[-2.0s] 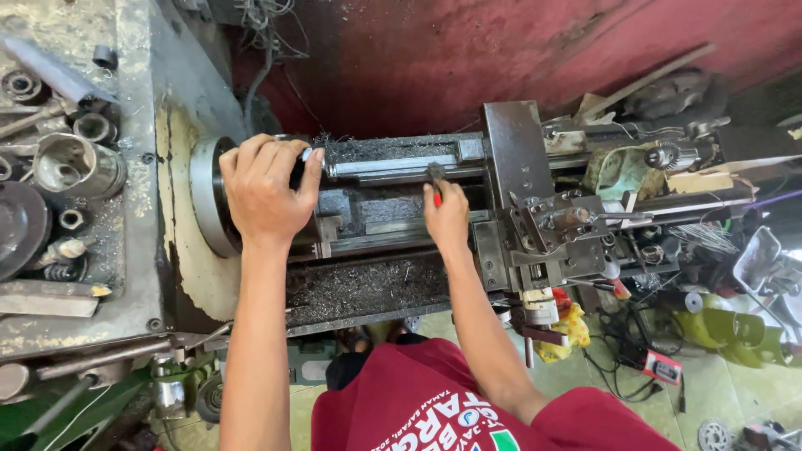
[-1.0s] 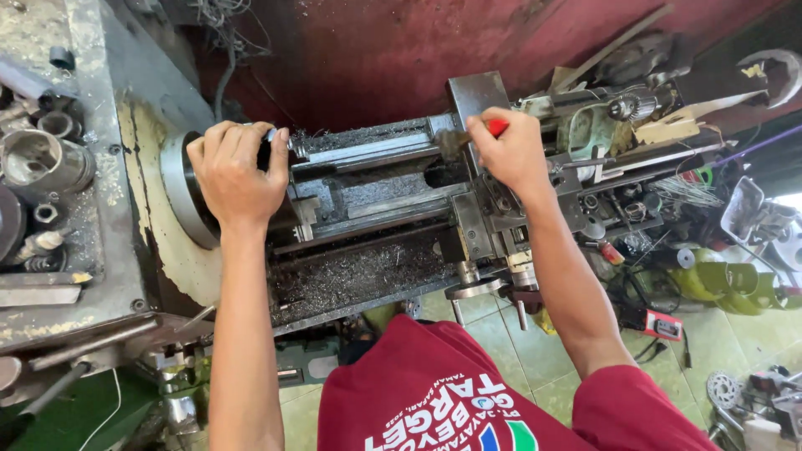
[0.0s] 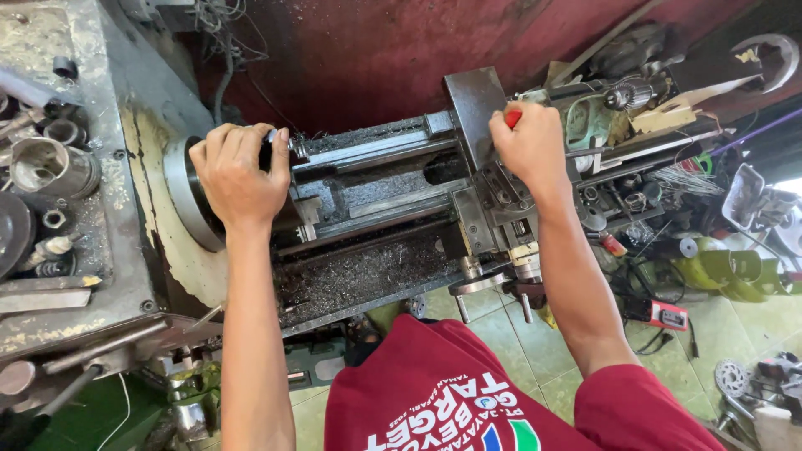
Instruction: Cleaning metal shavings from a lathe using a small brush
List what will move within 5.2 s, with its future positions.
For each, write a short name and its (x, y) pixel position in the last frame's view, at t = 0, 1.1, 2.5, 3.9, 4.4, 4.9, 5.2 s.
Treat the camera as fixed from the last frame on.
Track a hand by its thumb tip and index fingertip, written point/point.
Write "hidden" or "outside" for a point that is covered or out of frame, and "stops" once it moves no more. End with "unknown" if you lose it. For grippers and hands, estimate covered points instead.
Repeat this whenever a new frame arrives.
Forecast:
small red-handled brush: (506, 125) (483, 195) (468, 189) (460, 241) (460, 239) (450, 245) (447, 246)
right hand: (496, 115)/(506, 131) (477, 189)/(478, 197) (461, 197)/(465, 185) (454, 246)/(452, 241) (458, 247)/(457, 238) (447, 249)/(446, 242) (441, 252)/(440, 242)

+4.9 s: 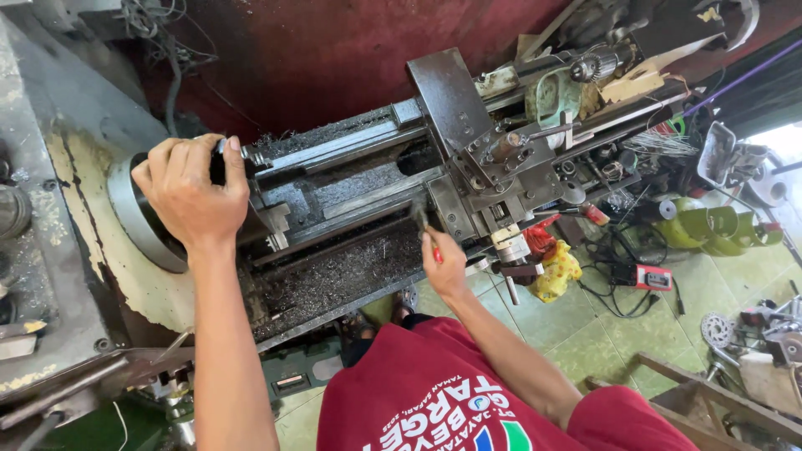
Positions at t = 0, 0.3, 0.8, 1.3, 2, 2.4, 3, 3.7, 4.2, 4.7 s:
small red-handled brush: (427, 234) (423, 236) (434, 229) (419, 236) (434, 222) (436, 230) (383, 255) (422, 238) (399, 246) (391, 254)
right hand: (425, 239)/(423, 232) (417, 243)/(416, 233) (430, 237)/(434, 222) (417, 245)/(415, 229) (430, 237)/(428, 223) (435, 243)/(439, 225) (381, 269)/(378, 255) (418, 249)/(423, 233) (393, 259)/(397, 243) (390, 270)/(385, 262)

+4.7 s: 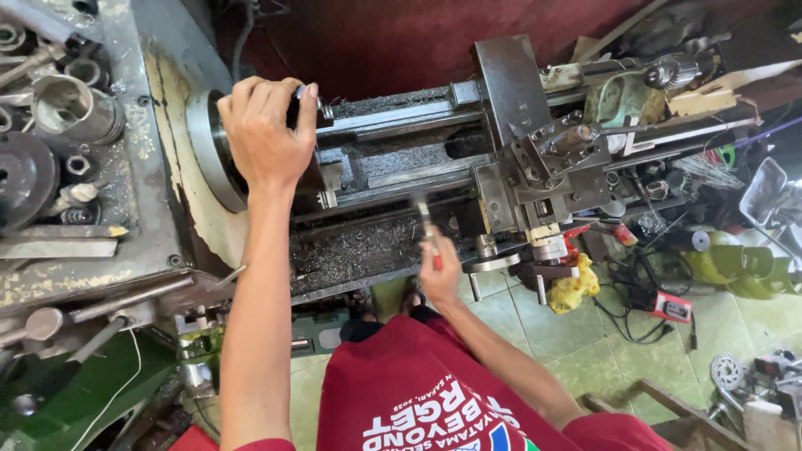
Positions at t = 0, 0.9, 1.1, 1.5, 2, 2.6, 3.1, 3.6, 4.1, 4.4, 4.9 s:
small red-handled brush: (429, 233) (410, 234) (449, 231) (338, 265) (339, 250) (326, 244) (323, 278) (319, 262) (321, 275) (333, 288) (389, 259)
right hand: (425, 249)/(421, 240) (411, 251)/(409, 236) (445, 244)/(450, 228) (334, 270)/(330, 254) (337, 261)/(334, 252) (328, 260)/(319, 253) (317, 287)/(315, 282) (307, 265)/(322, 266) (316, 283)/(317, 275) (328, 295)/(325, 283) (382, 261)/(380, 253)

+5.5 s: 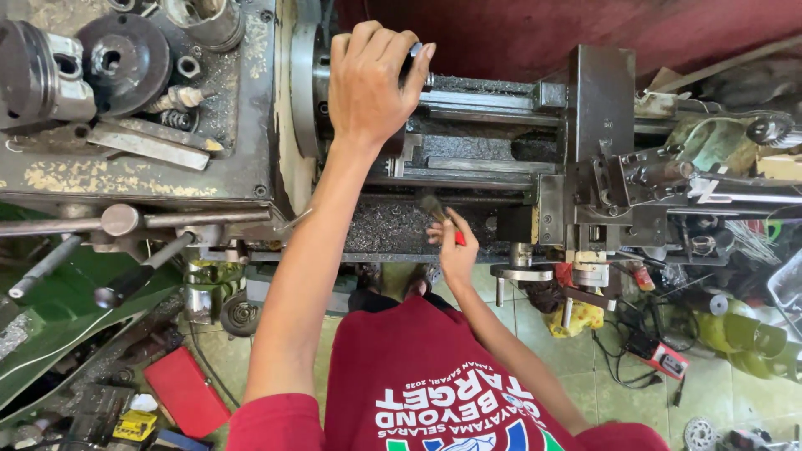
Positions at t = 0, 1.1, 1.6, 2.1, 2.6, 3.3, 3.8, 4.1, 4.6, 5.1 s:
small red-handled brush: (444, 220) (431, 224) (406, 229) (391, 224) (391, 229) (412, 227) (405, 231) (401, 221) (435, 231) (438, 239)
right hand: (448, 222)/(446, 209) (429, 226)/(423, 219) (403, 233)/(408, 241) (392, 232)/(387, 217) (392, 239)/(393, 232) (415, 242)/(415, 238) (405, 242)/(407, 239) (402, 238)/(402, 226) (435, 240)/(434, 234) (437, 251)/(435, 241)

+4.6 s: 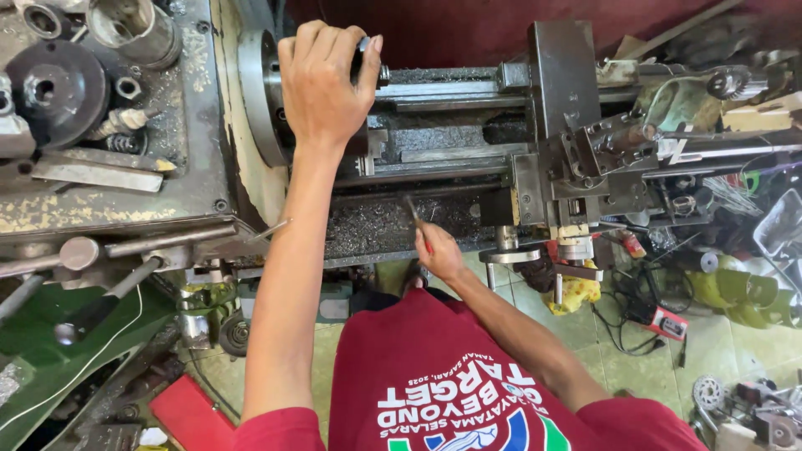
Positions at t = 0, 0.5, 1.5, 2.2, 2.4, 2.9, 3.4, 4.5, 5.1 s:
small red-handled brush: (417, 224) (422, 232) (435, 223) (430, 222) (428, 226) (422, 212) (434, 222) (442, 207) (427, 219)
right hand: (418, 233)/(417, 228) (422, 244)/(420, 235) (435, 233)/(433, 222) (431, 231)/(429, 224) (428, 233)/(423, 221) (422, 219)/(425, 224) (430, 223)/(437, 233) (438, 205)/(448, 221) (423, 221)/(429, 231)

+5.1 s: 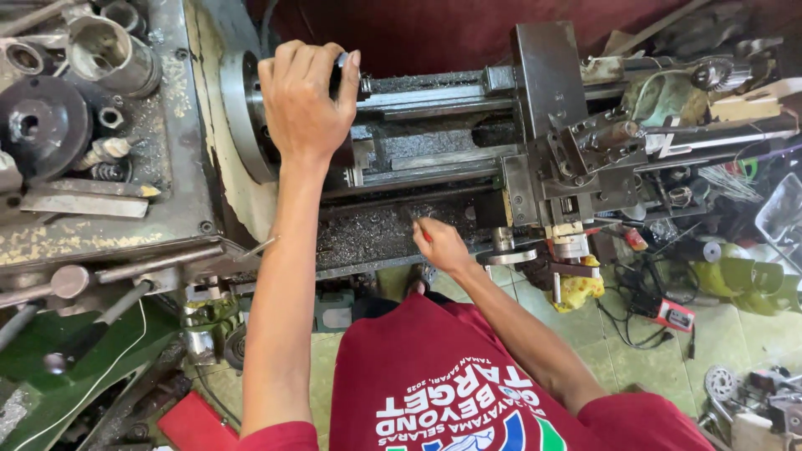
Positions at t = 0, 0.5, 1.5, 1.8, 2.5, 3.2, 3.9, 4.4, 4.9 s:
small red-handled brush: (420, 225) (417, 221) (439, 217) (437, 242) (447, 229) (456, 226) (464, 211) (462, 207) (466, 197)
right hand: (415, 228)/(422, 237) (417, 229)/(414, 219) (439, 228)/(436, 214) (433, 240)/(440, 249) (448, 234)/(444, 228) (456, 229)/(454, 227) (463, 204)/(456, 213) (465, 201)/(458, 214) (471, 189)/(462, 192)

